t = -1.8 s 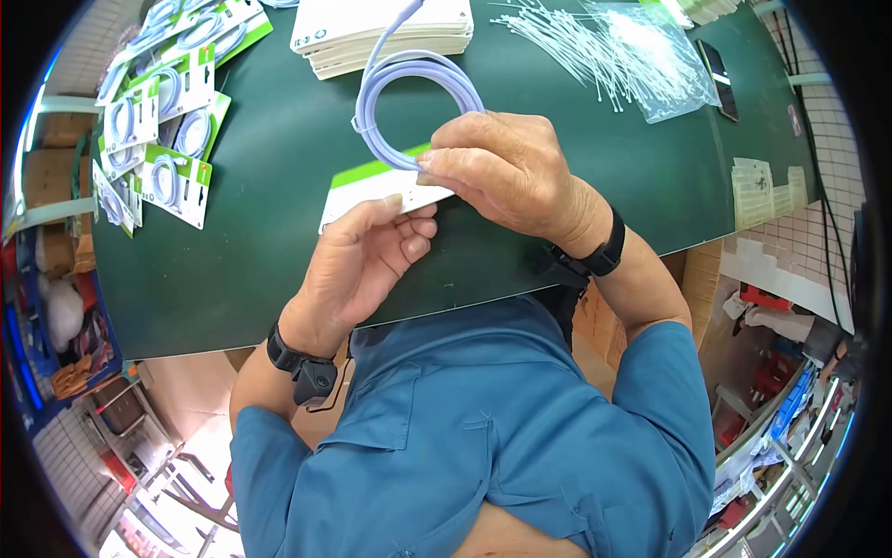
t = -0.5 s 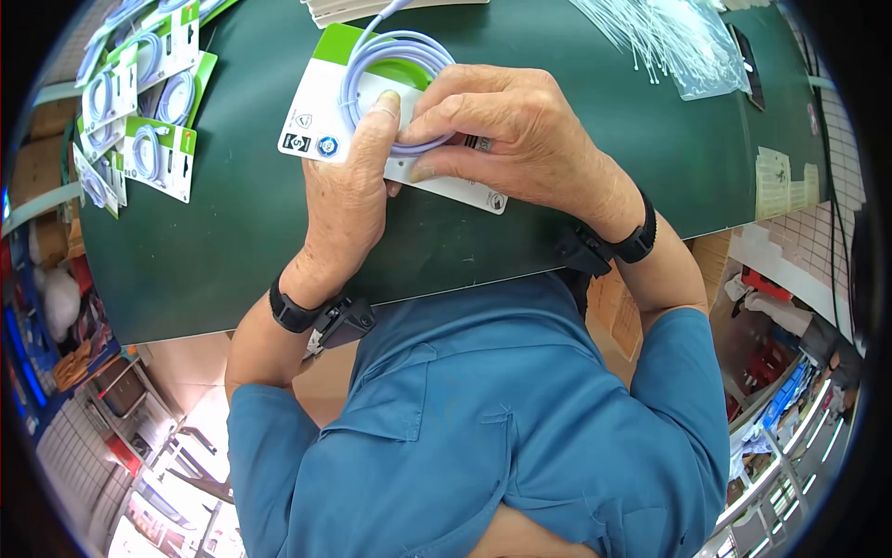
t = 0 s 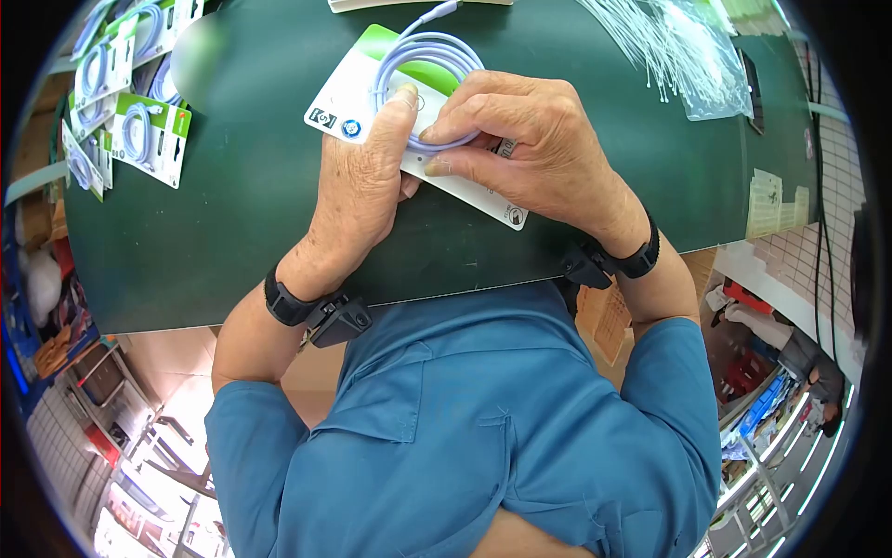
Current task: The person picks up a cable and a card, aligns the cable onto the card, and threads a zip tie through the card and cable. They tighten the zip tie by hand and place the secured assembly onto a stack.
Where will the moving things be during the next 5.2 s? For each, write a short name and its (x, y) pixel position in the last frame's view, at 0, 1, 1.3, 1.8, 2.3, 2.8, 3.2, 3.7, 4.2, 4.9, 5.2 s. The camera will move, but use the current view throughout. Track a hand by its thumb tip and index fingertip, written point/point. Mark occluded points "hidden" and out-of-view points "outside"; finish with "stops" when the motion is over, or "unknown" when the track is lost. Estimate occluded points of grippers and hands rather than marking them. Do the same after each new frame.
coiled purple USB cable: (428, 89) (381, 68) outside (440, 9) (429, 31) (438, 93) (602, 261) (610, 337) (621, 366) stops
green and white packaging card: (421, 128) (415, 83) (422, 3) (442, 18) (453, 39) (458, 72) (565, 201) (535, 233) (535, 270) stops
white zip tie: hidden hidden hidden hidden hidden (641, 6) (602, 16) (605, 10) (611, 154) (595, 146) (589, 143)
left hand: (404, 94)/(412, 89) (373, 69)/(359, 33) outside (426, 12)/(412, 1) (425, 29)/(411, 20) (437, 83)/(426, 36) (520, 196)/(576, 147) (485, 225)/(551, 192) (487, 249)/(543, 227) (491, 254)/(545, 228) (489, 256)/(545, 228)
right hand: (440, 167)/(435, 140) (559, 69)/(574, 52) (603, 21)/(617, 20) (616, 21)/(622, 23) (638, 16)/(641, 18) (647, 5)/outside (614, 34)/(615, 29) (608, 30)/(613, 14) (581, 165)/(598, 140) unknown

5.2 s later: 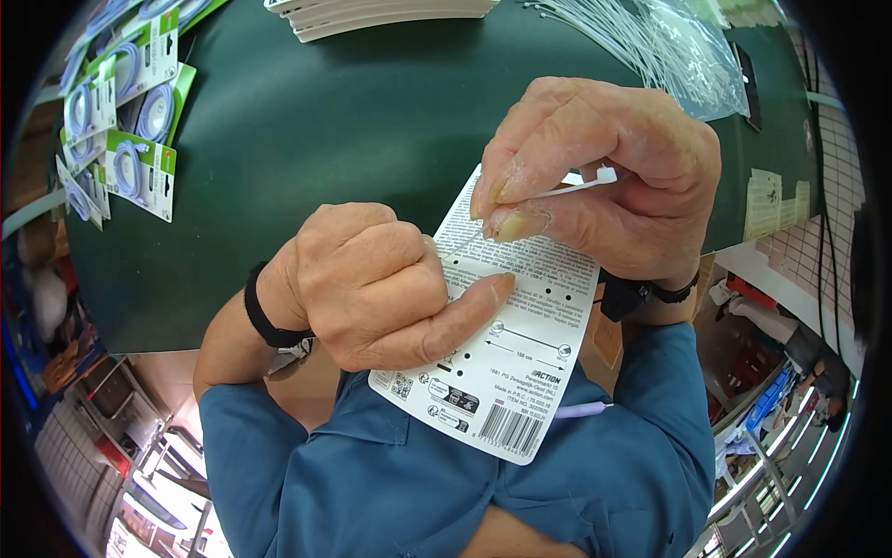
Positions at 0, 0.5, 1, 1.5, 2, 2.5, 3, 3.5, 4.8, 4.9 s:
coiled purple USB cable: (578, 410) (586, 403) (479, 267) outside outside outside outside outside outside outside
green and white packaging card: (495, 318) (493, 322) (470, 207) outside outside outside outside outside outside outside
white zip tie: (537, 197) (499, 234) (491, 129) (461, 47) (460, 94) (483, 110) (492, 110) (481, 118) (547, 86) (591, 32)
left hand: (454, 296)/(500, 276) (450, 288)/(498, 270) (464, 219)/(468, 144) outside outside outside outside outside outside outside
right hand: (492, 215)/(511, 193) (491, 248)/(494, 233) (639, 67)/(666, 33) (499, 100)/(481, 62) (476, 93)/(457, 80) (484, 53)/(483, 33) (495, 47)/(501, 17) (460, 88)/(487, 64) (506, 67)/(591, 60) (544, 39)/(611, 28)

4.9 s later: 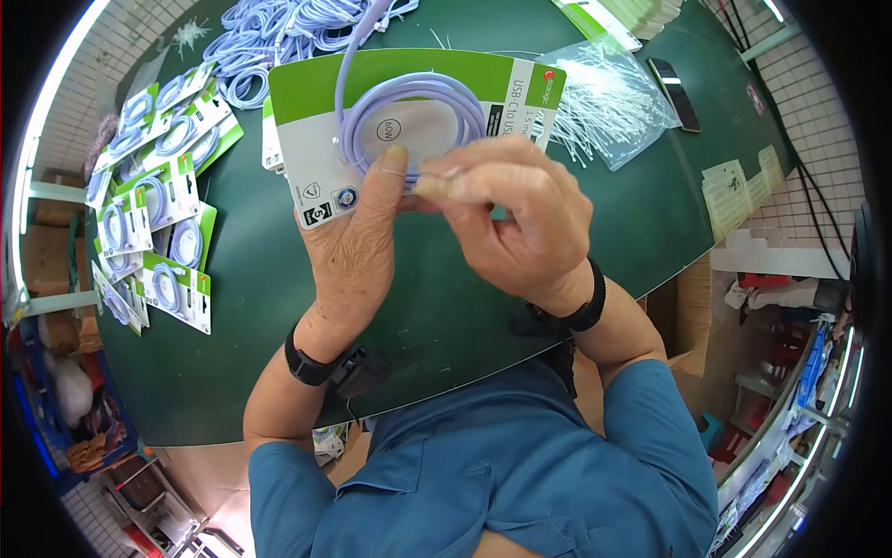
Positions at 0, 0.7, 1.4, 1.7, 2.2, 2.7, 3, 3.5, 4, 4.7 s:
coiled purple USB cable: (414, 128) (415, 123) (412, 130) (415, 132) (422, 130) (416, 130) (436, 150) (455, 166) (457, 173) (426, 222)
green and white packaging card: (417, 131) (417, 126) (410, 124) (412, 124) (419, 124) (417, 118) (451, 137) (466, 159) (468, 168) (457, 201)
white zip tie: (443, 179) (422, 171) (434, 207) (436, 209) (425, 198) (416, 189) (439, 208) (446, 222) (451, 211) (471, 178)
left hand: (387, 152)/(372, 118) (393, 154)/(388, 122) (388, 149)/(383, 120) (393, 153)/(391, 124) (402, 159)/(403, 137) (399, 153)/(399, 130) (412, 164)/(404, 124) (435, 180)/(419, 135) (445, 188)/(427, 144) (430, 197)/(426, 186)
right hand: (424, 190)/(445, 177) (441, 188)/(414, 181) (448, 190)/(437, 191) (447, 182)/(437, 184) (444, 182)/(430, 175) (461, 160)/(456, 149) (583, 79)/(573, 60) (518, 186)/(491, 160) (465, 200)/(459, 167) (483, 154)/(494, 159)

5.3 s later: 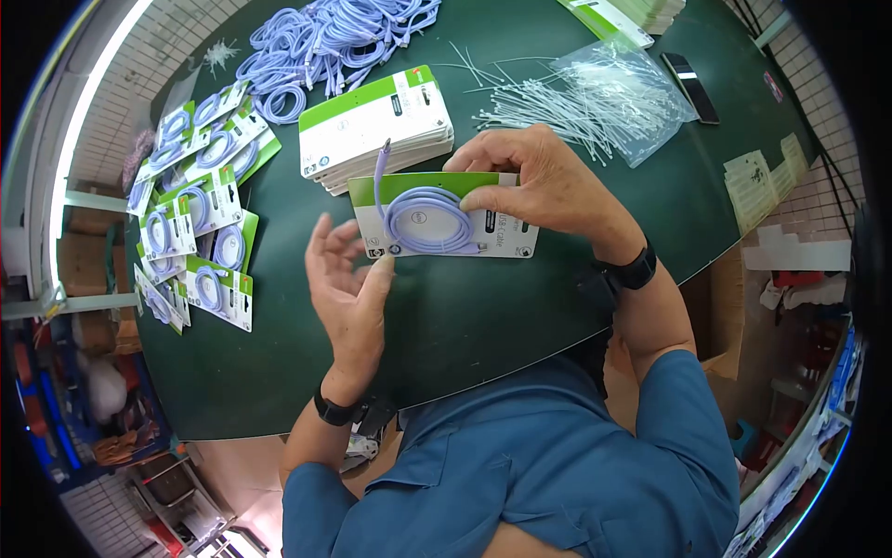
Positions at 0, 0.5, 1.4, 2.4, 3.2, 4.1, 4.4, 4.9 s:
coiled purple USB cable: (429, 220) (428, 260) (422, 229) (429, 232) (438, 234) (471, 238) stops
green and white packaging card: (446, 215) (449, 249) (429, 217) (444, 217) (454, 214) (490, 225) stops
white zip tie: (435, 248) (433, 279) (416, 200) (415, 204) (426, 200) (460, 204) stops
left hand: (396, 258)/(351, 216) (412, 259)/(388, 199) (403, 235)/(402, 209) (407, 235)/(400, 235) (409, 235)/(405, 235) (446, 238)/(441, 237) stops
right hand: (469, 207)/(451, 176) (446, 246)/(432, 224) (442, 215)/(446, 202) (473, 175)/(472, 157) (541, 116)/(545, 115) (539, 110)/(544, 103) (538, 126)/(546, 123) (545, 106)/(552, 107)

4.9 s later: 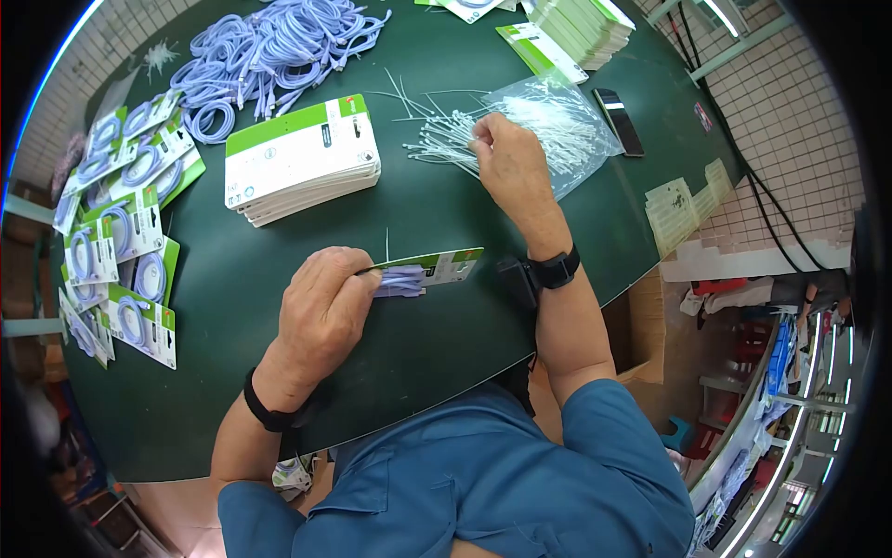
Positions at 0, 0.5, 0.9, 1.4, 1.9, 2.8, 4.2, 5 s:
green and white packaging card: (418, 268) (425, 276) (426, 277) (429, 282) (427, 283) (425, 283) hidden (427, 280)
white zip tie: (387, 246) (396, 252) (396, 254) (398, 258) (396, 266) (400, 264) hidden hidden
white zip tie: hidden (453, 135) (440, 148) (410, 204) (399, 222) (393, 229) (393, 230) (402, 285)
left hand: (372, 281)/(369, 281) (379, 290)/(377, 285) (380, 289)/(375, 286) (384, 296)/(381, 292) stops
right hand: (474, 141)/(481, 142) (463, 141)/(462, 134) (459, 146)/(462, 145) (406, 184)/(407, 192) (391, 206)/(398, 216) (385, 218)/(394, 230) (386, 225)/(392, 227) (387, 256)/(395, 261)

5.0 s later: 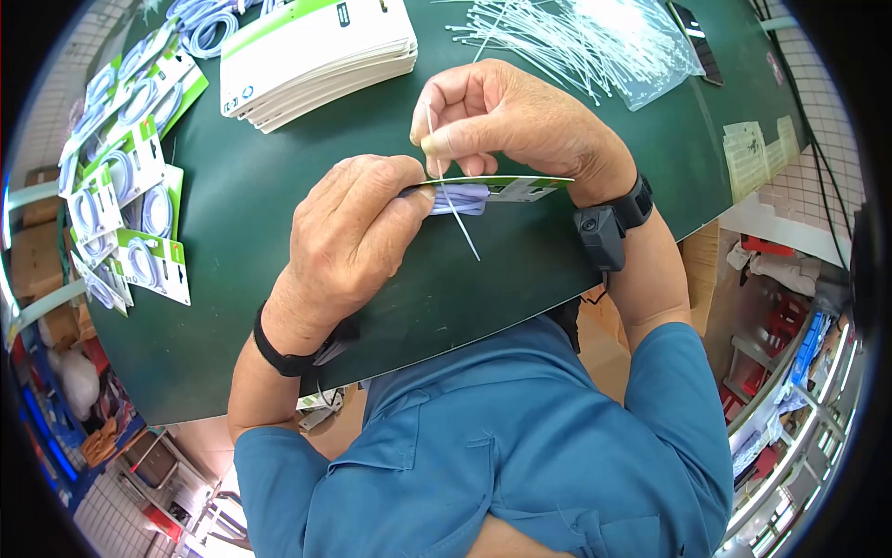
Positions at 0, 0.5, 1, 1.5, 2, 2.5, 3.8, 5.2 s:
coiled purple USB cable: (457, 199) (458, 200) (422, 207) (414, 196) (419, 199) (421, 208) (416, 212) (401, 209)
green and white packaging card: (481, 187) (474, 187) (431, 199) (422, 201) (421, 212) (424, 219) (424, 221) (398, 214)
white zip tie: hidden hidden hidden (429, 227) (437, 231) (439, 240) (436, 246) (422, 245)
white zip tie: (446, 193) (453, 220) (405, 143) (400, 152) (383, 135) (379, 137) (384, 142) (396, 178)
left hand: (420, 205)/(410, 200) (414, 203)/(403, 209) (397, 191)/(391, 177) (390, 174)/(386, 163) (388, 182)/(382, 169) (396, 187)/(390, 178) (400, 184)/(397, 173) (378, 186)/(394, 170)
right hand: (425, 152)/(437, 160) (432, 166)/(436, 171) (446, 123)/(438, 104) (417, 162)/(407, 147) (387, 146)/(397, 139) (385, 135)/(392, 131) (388, 150)/(372, 135) (413, 197)/(407, 200)

